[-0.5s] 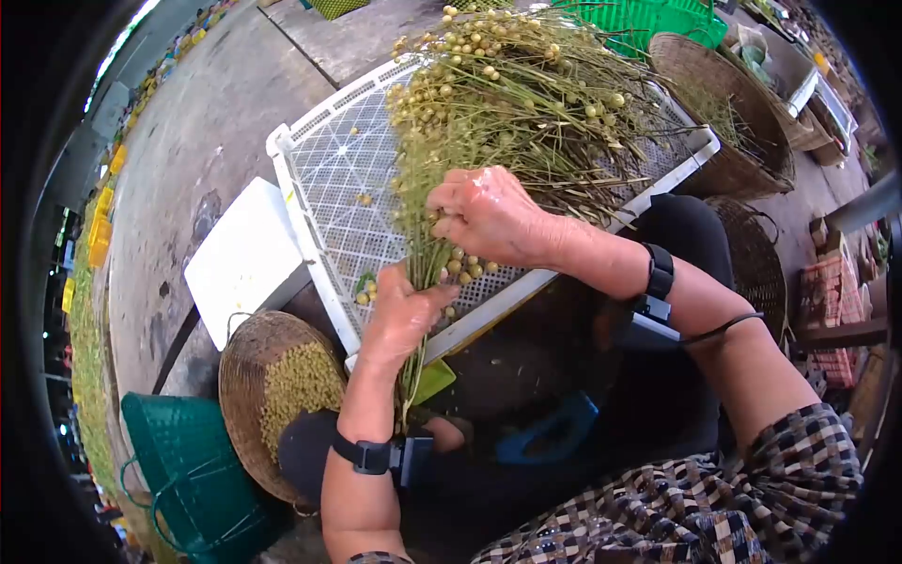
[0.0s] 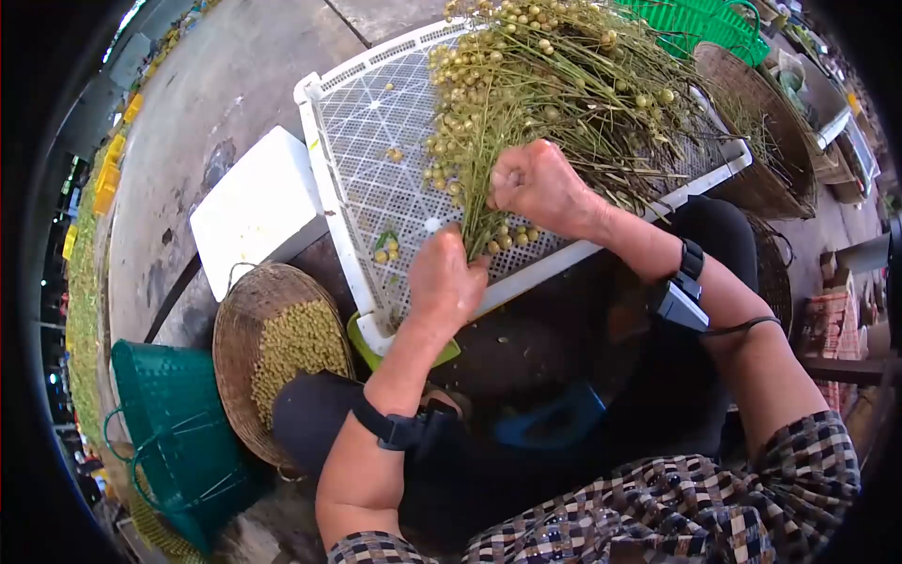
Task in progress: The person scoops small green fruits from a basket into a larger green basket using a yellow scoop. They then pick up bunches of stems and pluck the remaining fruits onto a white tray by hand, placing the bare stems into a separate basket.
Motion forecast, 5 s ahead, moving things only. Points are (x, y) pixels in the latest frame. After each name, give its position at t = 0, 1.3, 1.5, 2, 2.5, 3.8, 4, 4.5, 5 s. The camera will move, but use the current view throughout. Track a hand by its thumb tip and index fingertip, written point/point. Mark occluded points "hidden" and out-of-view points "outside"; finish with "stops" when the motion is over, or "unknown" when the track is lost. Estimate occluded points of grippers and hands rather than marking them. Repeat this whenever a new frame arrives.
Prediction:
bunch of green fruit stems: (476, 204) (392, 187) (405, 192) (401, 189) (377, 191) (404, 200) (403, 195) (446, 193) (446, 201)
left hand: (480, 257)/(464, 249) (370, 229)/(364, 212) (384, 229)/(375, 215) (378, 221)/(371, 205) (390, 230)/(385, 213) (441, 227)/(435, 210) (431, 215)/(433, 202) (459, 212)/(463, 222) (454, 208)/(468, 222)
right hand: (499, 190)/(506, 190) (518, 157)/(520, 163) (518, 182)/(515, 175) (522, 195)/(521, 189) (487, 231)/(481, 232) (487, 276)/(494, 283) (519, 266)/(521, 263) (528, 111)/(524, 112) (531, 120)/(535, 126)

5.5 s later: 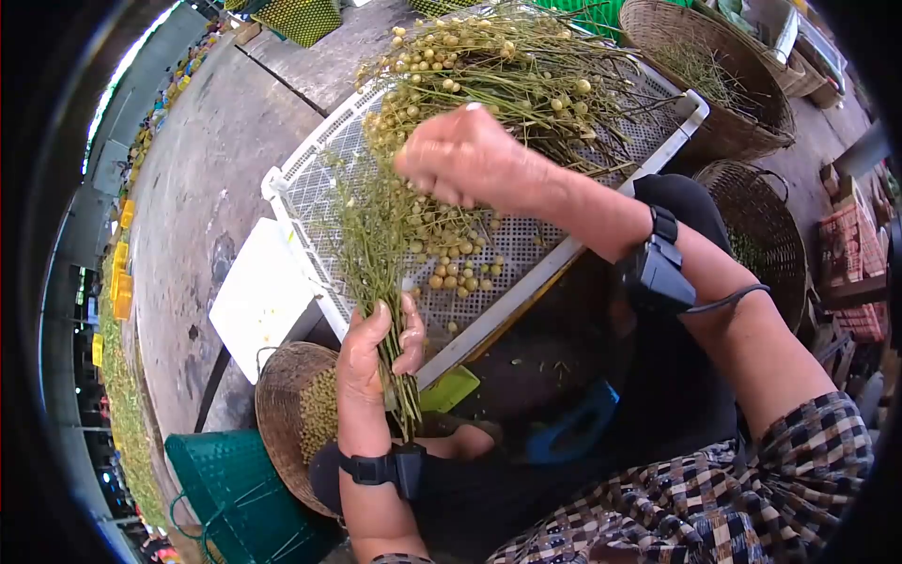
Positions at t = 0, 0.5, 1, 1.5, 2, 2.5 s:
left hand: (381, 301)/(408, 304) (395, 301)/(426, 308) (361, 299)/(402, 314) (357, 296)/(399, 306) (386, 294)/(429, 306) (386, 290)/(433, 305)
right hand: (413, 169)/(423, 178) (422, 186)/(414, 180) (413, 210)/(414, 215) (402, 256)/(408, 267) (412, 231)/(404, 229) (413, 245)/(398, 222)

